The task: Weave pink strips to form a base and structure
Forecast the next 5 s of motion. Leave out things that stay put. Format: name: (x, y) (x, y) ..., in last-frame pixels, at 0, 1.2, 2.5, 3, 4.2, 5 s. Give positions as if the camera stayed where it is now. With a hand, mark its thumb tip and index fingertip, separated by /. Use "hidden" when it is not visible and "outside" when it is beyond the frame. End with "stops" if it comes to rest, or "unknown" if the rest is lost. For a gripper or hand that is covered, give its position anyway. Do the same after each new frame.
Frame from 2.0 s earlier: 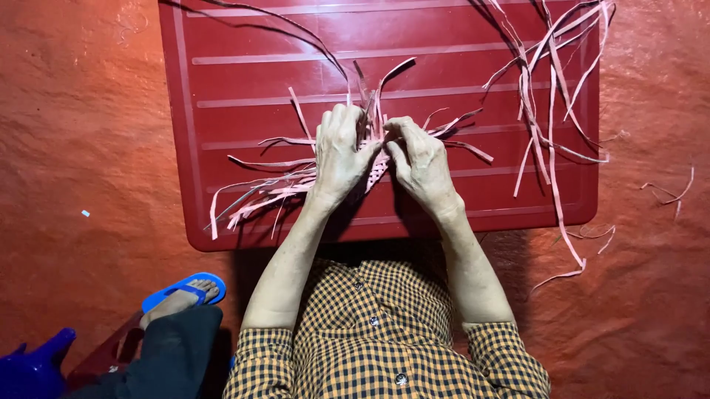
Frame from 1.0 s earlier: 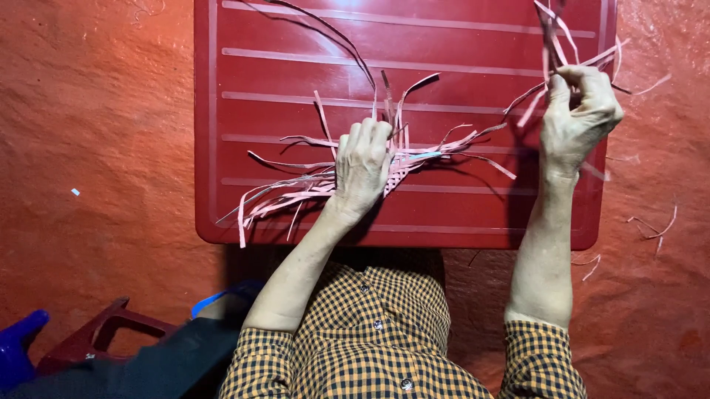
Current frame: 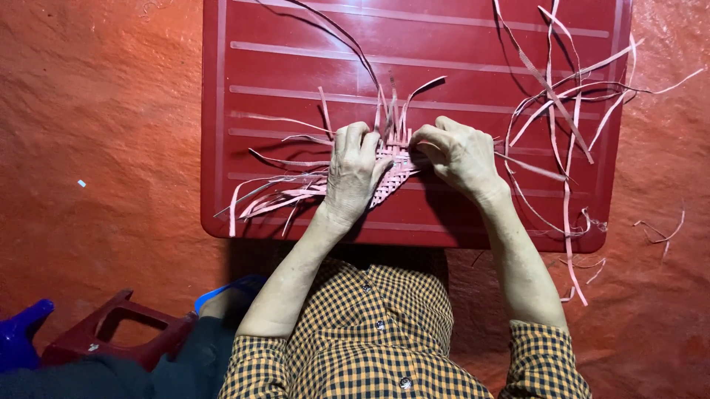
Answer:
left hand: (392, 158)/(377, 138) (348, 126)/(361, 117) (393, 131)/(393, 126) (394, 131)/(397, 124) (400, 140)/(396, 130) (391, 162)/(391, 148)
right hand: (419, 146)/(420, 142) (403, 164)/(401, 149) (418, 107)/(423, 93) (413, 100)/(416, 94) (416, 147)/(433, 118) (408, 160)/(412, 143)

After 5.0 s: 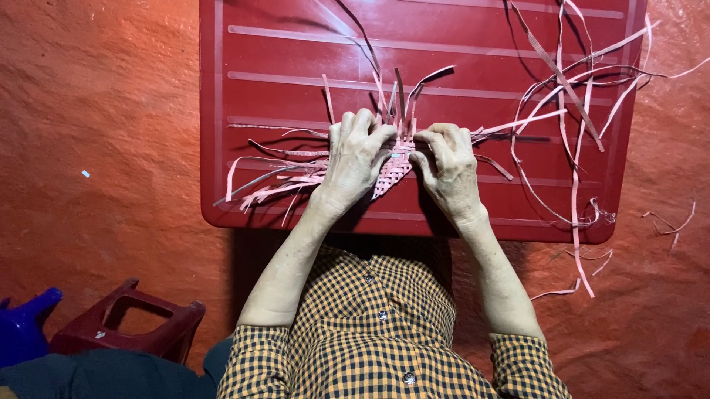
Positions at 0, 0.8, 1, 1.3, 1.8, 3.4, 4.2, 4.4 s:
left hand: (393, 154)/(393, 140) (343, 112)/(354, 94) (357, 110)/(365, 99) (381, 133)/(379, 125) (377, 122)/(373, 127) (361, 108)/(370, 103) (340, 110)/(345, 97) (366, 161)/(357, 148)
right hand: (410, 152)/(415, 135) (409, 156)/(411, 136) (409, 155)/(413, 135) (408, 154)/(414, 139) (563, 177)/(548, 190) (414, 149)/(418, 143) (396, 140)/(416, 128) (394, 142)/(414, 129)

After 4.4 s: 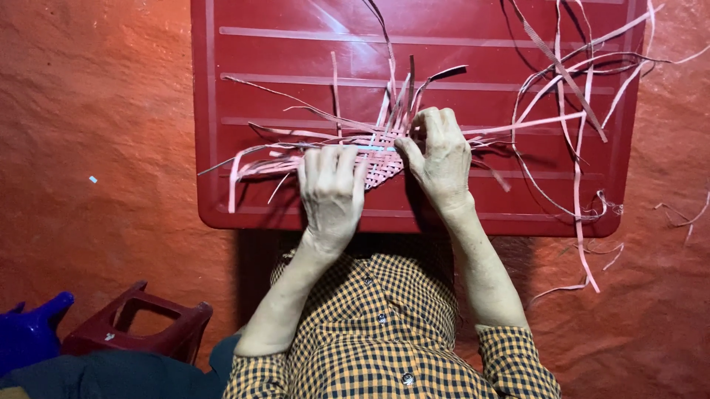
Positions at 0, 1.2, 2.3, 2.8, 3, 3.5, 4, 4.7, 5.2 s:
pink woven strip piece: (368, 157) (377, 160) (376, 162) (377, 164) stops
left hand: (366, 161)/(357, 149) (384, 100)/(391, 103) (384, 115)/(384, 33) (383, 108)/(389, 105) (388, 108)/(393, 105) (402, 108)/(406, 102) (390, 119)/(396, 94) (395, 112)/(390, 96) (387, 108)/(391, 103)
right hand: (395, 141)/(415, 128) (418, 137)/(424, 131) (417, 138)/(424, 134) (416, 139)/(424, 134) (416, 138)/(423, 134) (412, 140)/(421, 133) (413, 140)/(421, 134) (418, 140)/(427, 135) (407, 138)/(406, 130)

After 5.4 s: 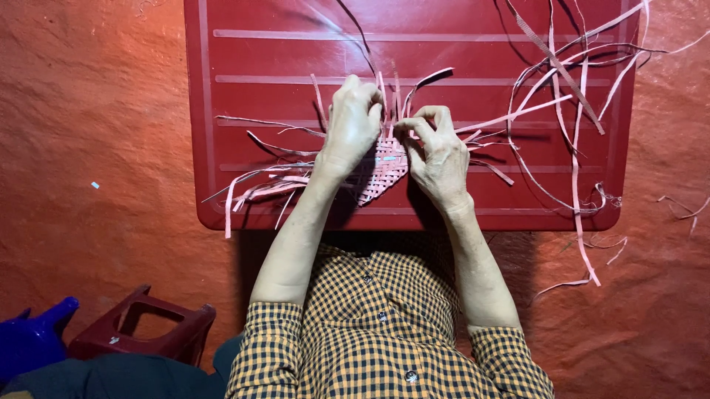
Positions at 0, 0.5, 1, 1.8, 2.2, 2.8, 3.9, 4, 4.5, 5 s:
long pink strip: (556, 62) (556, 62) (556, 62) (550, 41) (393, 98) (390, 119) (388, 144) (389, 144) stops
left hand: (379, 105)/(379, 106) (401, 111)/(393, 111) (402, 134)/(407, 136) (396, 131)/(398, 134) (391, 137)/(397, 138) (393, 126)/(387, 104) (400, 157)/(387, 128) (399, 157)/(385, 131) stops
right hand: (403, 137)/(396, 130) (405, 140)/(401, 128) (407, 142)/(402, 119) (547, 39)/(549, 39) (416, 97)/(408, 94) (434, 122)/(430, 127) (418, 143)/(409, 139) (417, 145)/(406, 142) (417, 155)/(403, 148) (422, 151)/(416, 153)

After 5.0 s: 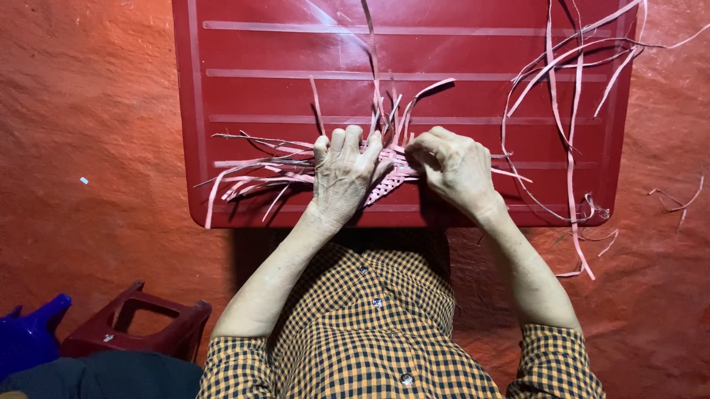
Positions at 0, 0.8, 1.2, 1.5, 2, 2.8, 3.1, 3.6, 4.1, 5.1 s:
left hand: (394, 158)/(375, 135) (360, 140)/(367, 117) (359, 136)/(367, 110) (407, 161)/(413, 137) (410, 137)/(405, 140) (397, 130)/(399, 135) (395, 131)/(399, 137) (390, 129)/(395, 137) (401, 145)/(398, 139) (393, 154)/(406, 142)
right hand: (417, 152)/(411, 154) (416, 152)/(408, 153) (417, 152)/(410, 154) (421, 156)/(416, 152) (439, 155)/(427, 147) (430, 151)/(422, 114) (428, 149)/(415, 111) (422, 153)/(400, 132) (404, 165)/(389, 168) (426, 170)/(424, 159)

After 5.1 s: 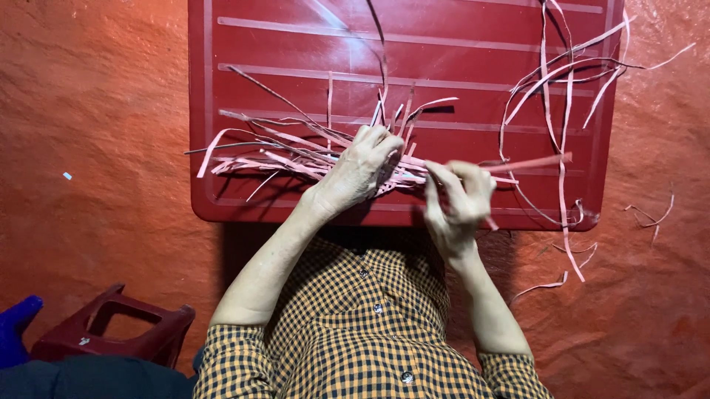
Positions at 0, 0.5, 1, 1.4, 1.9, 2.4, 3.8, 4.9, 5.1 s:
left hand: (392, 161)/(405, 149) (407, 158)/(396, 150) (407, 153)/(396, 148) (406, 149)/(396, 146) (401, 137)/(402, 110) (408, 139)/(409, 131) (395, 172)/(398, 145) (385, 216)/(397, 188) (381, 211)/(399, 188)
right hand: (426, 175)/(424, 165) (405, 212)/(402, 179) (407, 211)/(402, 174) (410, 201)/(400, 168) (410, 196)/(402, 162) (404, 197)/(398, 160) (401, 173)/(402, 157) (389, 234)/(394, 200) (427, 200)/(419, 173)

